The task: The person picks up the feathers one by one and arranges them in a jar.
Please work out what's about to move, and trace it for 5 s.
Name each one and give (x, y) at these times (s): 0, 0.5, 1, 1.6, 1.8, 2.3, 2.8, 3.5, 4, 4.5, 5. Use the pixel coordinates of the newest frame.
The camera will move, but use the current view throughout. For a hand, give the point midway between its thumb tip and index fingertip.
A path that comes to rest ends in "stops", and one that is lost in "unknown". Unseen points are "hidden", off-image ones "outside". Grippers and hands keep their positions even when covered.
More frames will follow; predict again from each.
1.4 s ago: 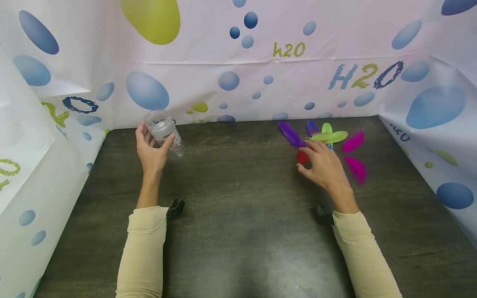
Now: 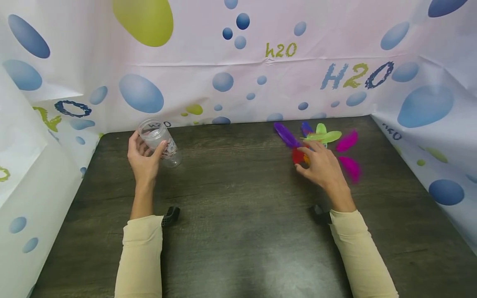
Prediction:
clear plastic jar: (160, 142) (161, 145) (164, 149) (170, 151) (173, 152) (188, 156) (201, 156) (210, 160) (215, 159) (220, 160) (224, 160)
left hand: (153, 133) (153, 137) (156, 141) (163, 144) (167, 145) (181, 148) (194, 150) (204, 153) (210, 154) (214, 154) (219, 155)

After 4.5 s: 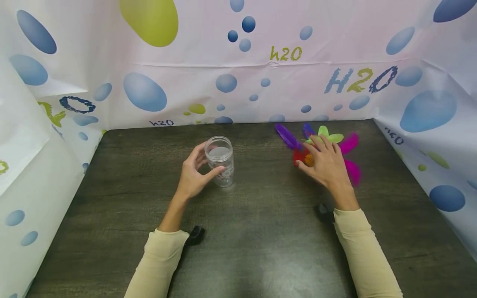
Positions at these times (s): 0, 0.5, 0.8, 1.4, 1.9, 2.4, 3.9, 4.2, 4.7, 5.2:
clear plastic jar: (221, 161) (225, 162) (227, 164) (230, 165) (237, 166) (240, 166) (246, 168) (249, 168) stops
left hand: (216, 155) (221, 157) (223, 158) (226, 160) (233, 161) (236, 161) (244, 162) (245, 163) stops
right hand: (301, 153) (302, 152) (302, 152) (302, 152) (305, 151) (307, 150) (306, 147) (306, 145) (307, 144) (310, 142)

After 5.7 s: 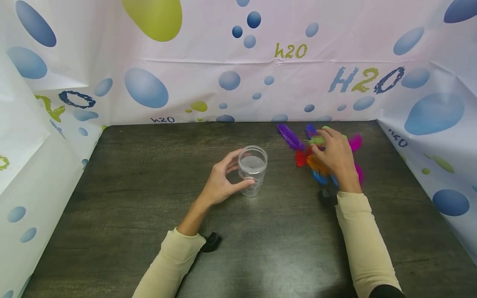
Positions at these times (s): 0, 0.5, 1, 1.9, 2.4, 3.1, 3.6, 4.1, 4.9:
long lime green feather: (327, 132) (327, 132) (327, 132) (325, 133) (324, 131) (323, 132) (324, 133) (330, 133) (338, 132)
red feather: hidden (314, 149) (314, 149) (314, 149) (314, 149) (314, 149) (314, 149) (317, 145) (334, 133)
right hand: (316, 140) (321, 136) (324, 131) (323, 132) (324, 129) (323, 131) (326, 129) (335, 119) (352, 107)

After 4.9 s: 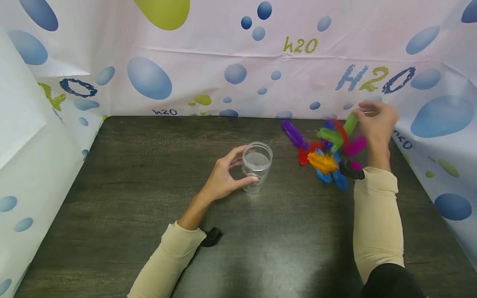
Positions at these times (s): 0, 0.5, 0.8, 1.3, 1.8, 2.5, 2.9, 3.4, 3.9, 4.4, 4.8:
long lime green feather: (346, 132) (355, 126) (356, 124) (343, 128) (336, 126) (319, 127) (314, 125) (311, 121) (307, 117) (298, 118) (288, 124)
red feather: (341, 132) (341, 128) (341, 128) (344, 160) stops
right hand: (360, 106) (379, 98) (382, 99) (376, 104) (365, 102) (349, 97) (344, 93) (341, 87) (341, 80) (329, 79) (313, 86)

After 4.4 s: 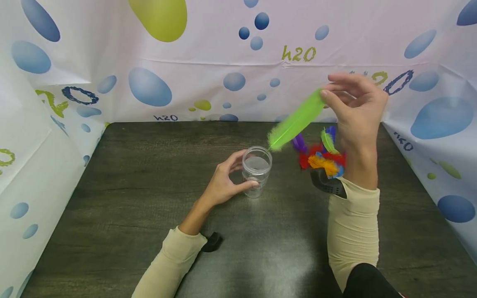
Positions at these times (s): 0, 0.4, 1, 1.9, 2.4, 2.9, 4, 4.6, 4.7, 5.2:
long lime green feather: (297, 122) (287, 128) (272, 139) (260, 153) (257, 160) (251, 167) stops
right hand: (325, 83) (310, 90) (285, 104) (265, 124) (257, 133) (256, 134) (279, 129) (298, 126) (302, 126) (326, 125)

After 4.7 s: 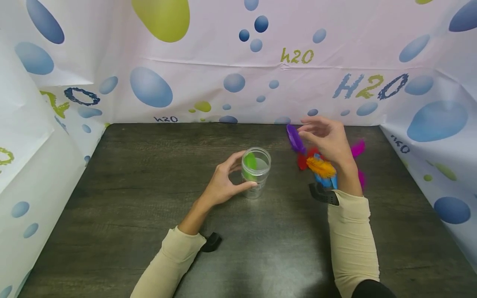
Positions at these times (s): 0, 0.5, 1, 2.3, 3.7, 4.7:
red feather: (340, 162) (340, 162) (340, 162) (340, 162) (333, 154) (328, 147)
right hand: (300, 127) (324, 126) (338, 133) (349, 158) (347, 156) (350, 137)

